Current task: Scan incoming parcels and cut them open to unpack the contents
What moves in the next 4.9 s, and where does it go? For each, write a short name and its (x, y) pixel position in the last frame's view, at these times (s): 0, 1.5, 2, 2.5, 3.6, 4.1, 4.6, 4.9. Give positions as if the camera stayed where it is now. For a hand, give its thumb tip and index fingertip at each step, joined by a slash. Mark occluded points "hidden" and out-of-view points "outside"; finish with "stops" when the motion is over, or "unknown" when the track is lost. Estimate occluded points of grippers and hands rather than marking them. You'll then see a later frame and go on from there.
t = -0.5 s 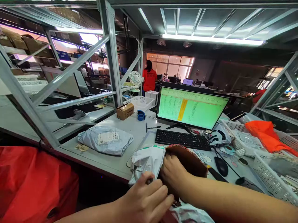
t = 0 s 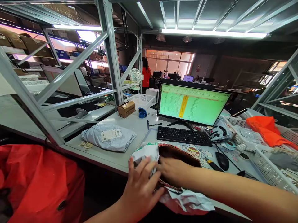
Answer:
opened gray plastic mailer with cardboard inside: (170, 177) (219, 150) hidden hidden hidden hidden hidden hidden
clear oval pouch with pink trim: hidden hidden hidden outside (185, 144) stops
right hand: (157, 175)/(153, 167) outside/(283, 203) unknown

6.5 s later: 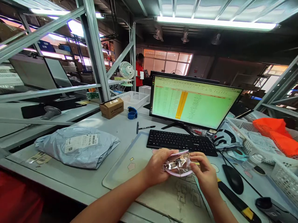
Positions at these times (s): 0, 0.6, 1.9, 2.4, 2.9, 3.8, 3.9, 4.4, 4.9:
clear oval pouch with pink trim: (179, 164) (180, 169) (179, 177) (179, 187) (179, 182) (172, 154) (169, 148) (180, 153) (174, 148)
left hand: (177, 171)/(175, 152) (176, 177)/(169, 163) (174, 197)/(173, 174) (171, 185)/(172, 186) (175, 189)/(173, 187) (160, 146)/(155, 135) (157, 140)/(155, 136) (169, 151)/(172, 153) (172, 155)/(171, 151)
right hand: (190, 162)/(189, 161) (184, 180)/(190, 171) (187, 185)/(188, 181) (187, 194)/(189, 189) (184, 191)/(187, 183) (197, 162)/(191, 148) (190, 162)/(187, 148) (192, 159)/(199, 145) (179, 165)/(180, 159)

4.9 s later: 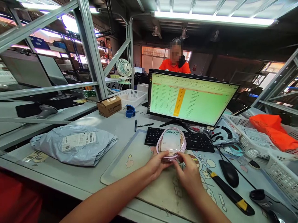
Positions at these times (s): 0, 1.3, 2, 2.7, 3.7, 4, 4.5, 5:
clear oval pouch with pink trim: (171, 144) (171, 144) (172, 145) (179, 176) (187, 189) (187, 188) (190, 187) (187, 189)
left hand: (169, 151)/(168, 147) (175, 155)/(160, 142) (176, 157)/(164, 145) (183, 182)/(175, 186) (184, 189)/(177, 197) (182, 191)/(175, 194) (181, 187)/(172, 188) (183, 183)/(175, 185)
right hand: (176, 161)/(176, 155) (183, 156)/(181, 157) (186, 152)/(184, 154) (188, 174)/(188, 176) (194, 160)/(194, 160) (202, 166)/(206, 170) (199, 164)/(200, 168) (198, 198)/(188, 181)

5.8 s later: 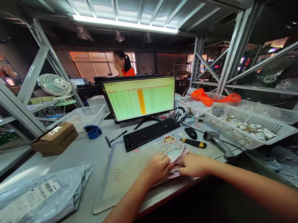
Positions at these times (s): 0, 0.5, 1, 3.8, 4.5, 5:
clear oval pouch with pink trim: (176, 161) (178, 160) (172, 155) hidden hidden hidden
black and yellow utility knife: (194, 143) (194, 143) (194, 143) (187, 142) stops
left hand: (173, 165)/(169, 168) (167, 156)/(166, 162) (167, 162)/(166, 149) (136, 148)/(134, 143) (142, 141)/(136, 137) (143, 137)/(138, 134)
right hand: (181, 171)/(181, 174) (189, 154)/(186, 153) (181, 149)/(176, 144) (191, 145)/(188, 143) (182, 146)/(182, 143) (191, 149)/(190, 145)

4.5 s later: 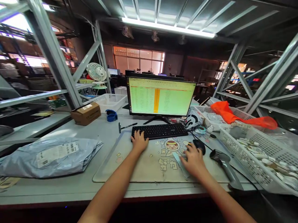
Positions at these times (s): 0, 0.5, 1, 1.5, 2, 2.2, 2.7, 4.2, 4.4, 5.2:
left hand: (147, 137)/(143, 131) (149, 133)/(145, 129) (149, 138)/(146, 133) (150, 140)/(147, 133) stops
right hand: (183, 155)/(185, 152) (190, 161)/(191, 157) outside (196, 145)/(196, 140) stops

